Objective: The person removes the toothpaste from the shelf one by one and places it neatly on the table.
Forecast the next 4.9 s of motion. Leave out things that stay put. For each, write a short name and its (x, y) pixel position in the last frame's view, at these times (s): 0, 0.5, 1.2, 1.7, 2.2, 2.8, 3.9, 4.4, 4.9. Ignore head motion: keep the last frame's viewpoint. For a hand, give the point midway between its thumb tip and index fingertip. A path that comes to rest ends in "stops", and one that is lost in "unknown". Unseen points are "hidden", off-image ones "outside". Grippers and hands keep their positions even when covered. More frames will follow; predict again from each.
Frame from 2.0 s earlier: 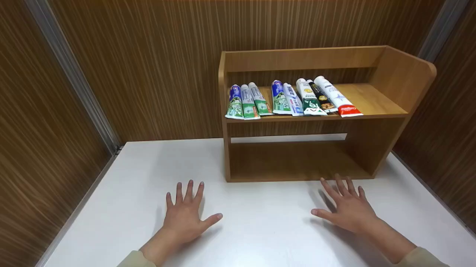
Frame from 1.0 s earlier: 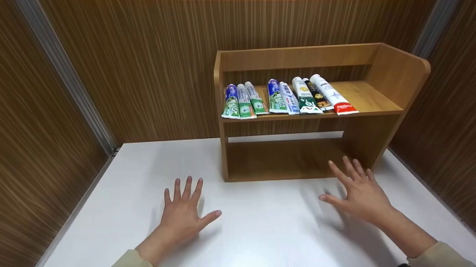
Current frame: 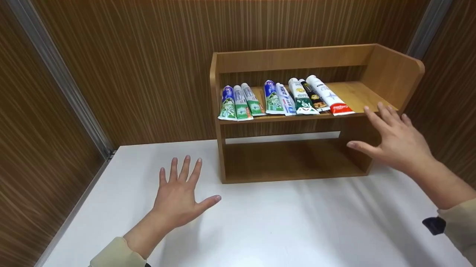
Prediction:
left hand: (213, 177) (216, 171) (222, 162) (238, 135) (241, 111) (241, 109) (239, 109) (239, 114) (235, 115)
right hand: (362, 125) (366, 110) (365, 112) (365, 108) stops

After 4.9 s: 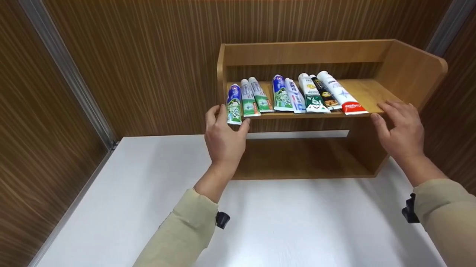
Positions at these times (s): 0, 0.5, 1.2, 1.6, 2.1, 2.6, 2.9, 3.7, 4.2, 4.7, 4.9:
blue and green toothpaste tube: (234, 104) (234, 105) (232, 110) (232, 112) (228, 113) (206, 120) (187, 124) (189, 151) (196, 163) (202, 171) (204, 174)
left hand: (242, 110) (241, 114) (236, 117) (234, 120) (228, 123) (205, 132) (186, 137) (192, 159) (198, 168) (205, 176) (207, 178)

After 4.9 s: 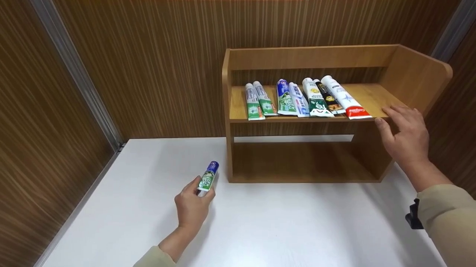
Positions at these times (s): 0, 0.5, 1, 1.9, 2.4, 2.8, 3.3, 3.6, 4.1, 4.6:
blue and green toothpaste tube: (208, 177) (207, 181) (211, 185) (216, 187) (217, 187) (218, 188) (217, 188) (217, 188) (219, 184) (219, 184)
left hand: (211, 181) (209, 184) (216, 191) (222, 198) (223, 199) (223, 199) (222, 200) (221, 197) (223, 185) (237, 162)

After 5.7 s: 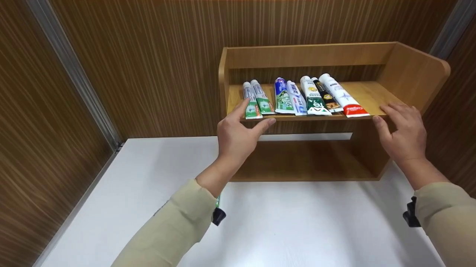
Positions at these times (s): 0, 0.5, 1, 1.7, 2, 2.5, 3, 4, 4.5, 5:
white and green toothpaste tube: (251, 100) (251, 100) (251, 100) (251, 101) (251, 101) (251, 102) (251, 107) (251, 110) (250, 110) (247, 114)
left hand: (265, 107) (269, 103) (265, 103) (264, 106) (264, 107) (264, 109) (263, 114) (264, 112) (260, 113) (254, 118)

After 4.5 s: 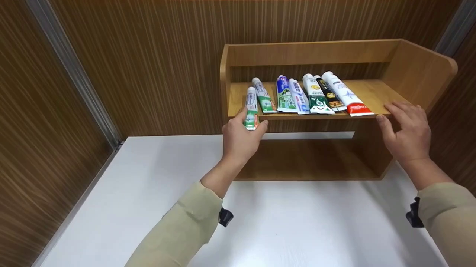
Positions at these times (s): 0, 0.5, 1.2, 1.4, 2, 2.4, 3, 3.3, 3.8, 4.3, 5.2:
white and green toothpaste tube: (251, 108) (248, 112) (246, 111) (245, 112) (229, 124) (210, 145) (197, 163) (198, 167) (196, 174) (194, 177) (196, 182)
left hand: (262, 112) (255, 116) (250, 118) (250, 118) (230, 130) (211, 151) (199, 168) (200, 172) (200, 178) (199, 180) (202, 184)

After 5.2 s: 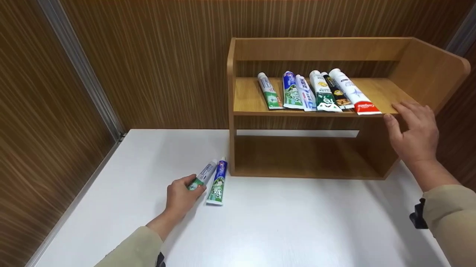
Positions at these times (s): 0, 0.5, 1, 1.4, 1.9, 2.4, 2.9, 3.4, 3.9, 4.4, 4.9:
white and green toothpaste tube: (203, 177) (204, 177) (205, 182) (205, 183) (213, 192) (213, 192) (213, 192) (213, 192) hidden hidden hidden
left hand: (205, 179) (206, 182) (207, 184) (208, 184) (208, 177) (217, 162) (240, 145) (268, 118) (283, 93) (283, 83) (281, 84)

